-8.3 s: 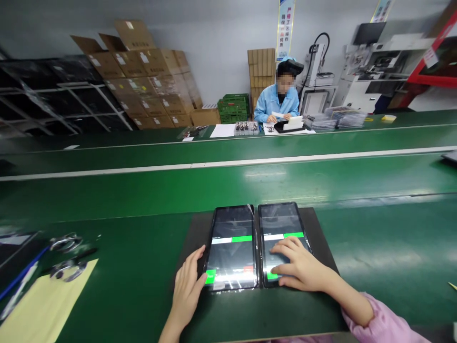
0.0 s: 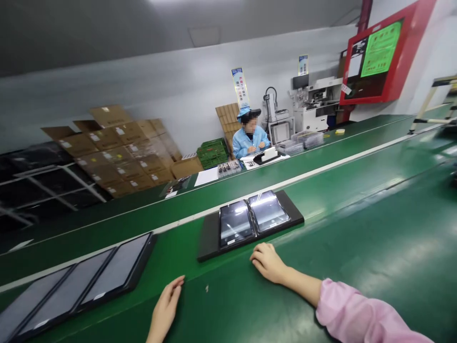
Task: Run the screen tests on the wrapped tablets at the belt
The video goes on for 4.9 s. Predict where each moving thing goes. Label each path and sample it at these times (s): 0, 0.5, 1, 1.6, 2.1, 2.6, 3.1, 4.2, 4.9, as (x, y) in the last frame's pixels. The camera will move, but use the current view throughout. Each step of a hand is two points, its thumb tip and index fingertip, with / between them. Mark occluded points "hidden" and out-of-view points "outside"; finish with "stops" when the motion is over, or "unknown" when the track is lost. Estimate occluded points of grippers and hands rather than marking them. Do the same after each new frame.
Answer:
black foam tray with three wrapped tablets: (75, 289) hidden hidden (173, 307) (203, 327) (268, 342) stops
right hand: (252, 260)/(248, 260) (248, 265)/(249, 265) (254, 258)/(252, 263) (245, 295)/(242, 303) (299, 326)/(276, 337) (348, 325)/(330, 289) (362, 334)/(342, 313) outside/(324, 299) (363, 274)/(355, 261)

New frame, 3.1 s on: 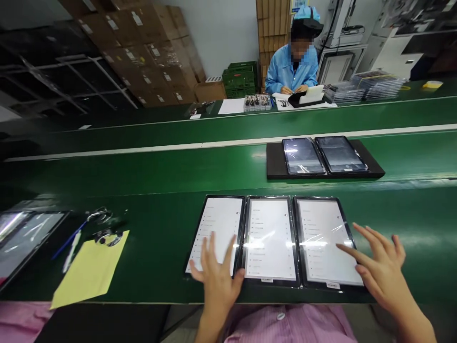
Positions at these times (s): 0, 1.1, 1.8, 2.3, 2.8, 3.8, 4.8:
left hand: (245, 265)/(234, 238) (213, 254)/(200, 237) (185, 256)/(187, 241) (203, 256)/(205, 258) (252, 261)/(253, 237) (233, 226)/(238, 209) (221, 226)/(223, 210)
right hand: (352, 265)/(335, 248) (338, 269)/(325, 236) (371, 233)/(362, 222) (378, 242)/(382, 225) (358, 243)/(359, 225) (293, 219)/(297, 220) (311, 214)/(312, 208)

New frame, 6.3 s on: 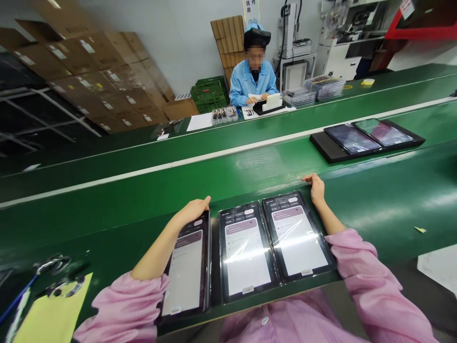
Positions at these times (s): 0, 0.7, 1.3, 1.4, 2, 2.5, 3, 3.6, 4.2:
left hand: (214, 197)/(209, 215) (254, 191)/(257, 192) (253, 203)/(256, 197) (251, 205)/(255, 197) (211, 210)/(215, 206) (175, 255)/(188, 240) (191, 250)/(195, 233) (182, 279)/(188, 255) (187, 278)/(191, 264)
right hand: (315, 173)/(303, 181) (299, 176)/(295, 188) (300, 173)/(290, 190) (290, 179)/(290, 191) (293, 184)/(290, 189) (294, 223)/(289, 210) (260, 244)/(256, 218) (274, 258)/(270, 232) (301, 235)/(299, 224)

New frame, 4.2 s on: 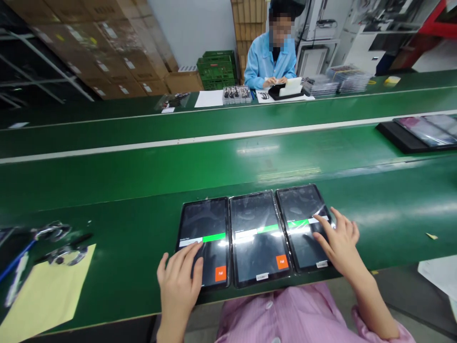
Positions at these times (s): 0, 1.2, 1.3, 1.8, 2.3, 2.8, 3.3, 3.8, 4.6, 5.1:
left hand: (199, 259)/(202, 245) (170, 283)/(167, 277) (170, 275)/(168, 266) (226, 214)/(221, 198) (228, 209)/(223, 198) (227, 209)/(221, 199) (266, 209)/(271, 191) (262, 213)/(275, 208) (263, 213)/(270, 198) (162, 274)/(163, 264)
right hand: (315, 229)/(312, 218) (346, 204)/(335, 200) (337, 202)/(327, 198) (322, 201)/(321, 200) (323, 201)/(321, 198) (323, 200)/(320, 197) (323, 200)/(320, 197) (323, 199)/(320, 197) (325, 200)/(323, 197) (288, 256)/(279, 246)

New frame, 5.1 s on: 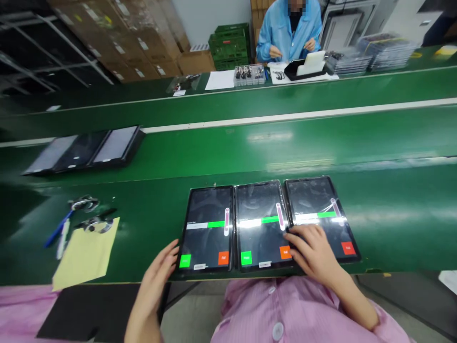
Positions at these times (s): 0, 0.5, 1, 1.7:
left hand: (173, 250)/(175, 241) (172, 240)/(159, 230) (228, 194)/(234, 184) (231, 194)/(228, 192)
right hand: (292, 248)/(284, 237) (259, 277)/(259, 259) (342, 226)/(324, 217) (331, 185)/(328, 182)

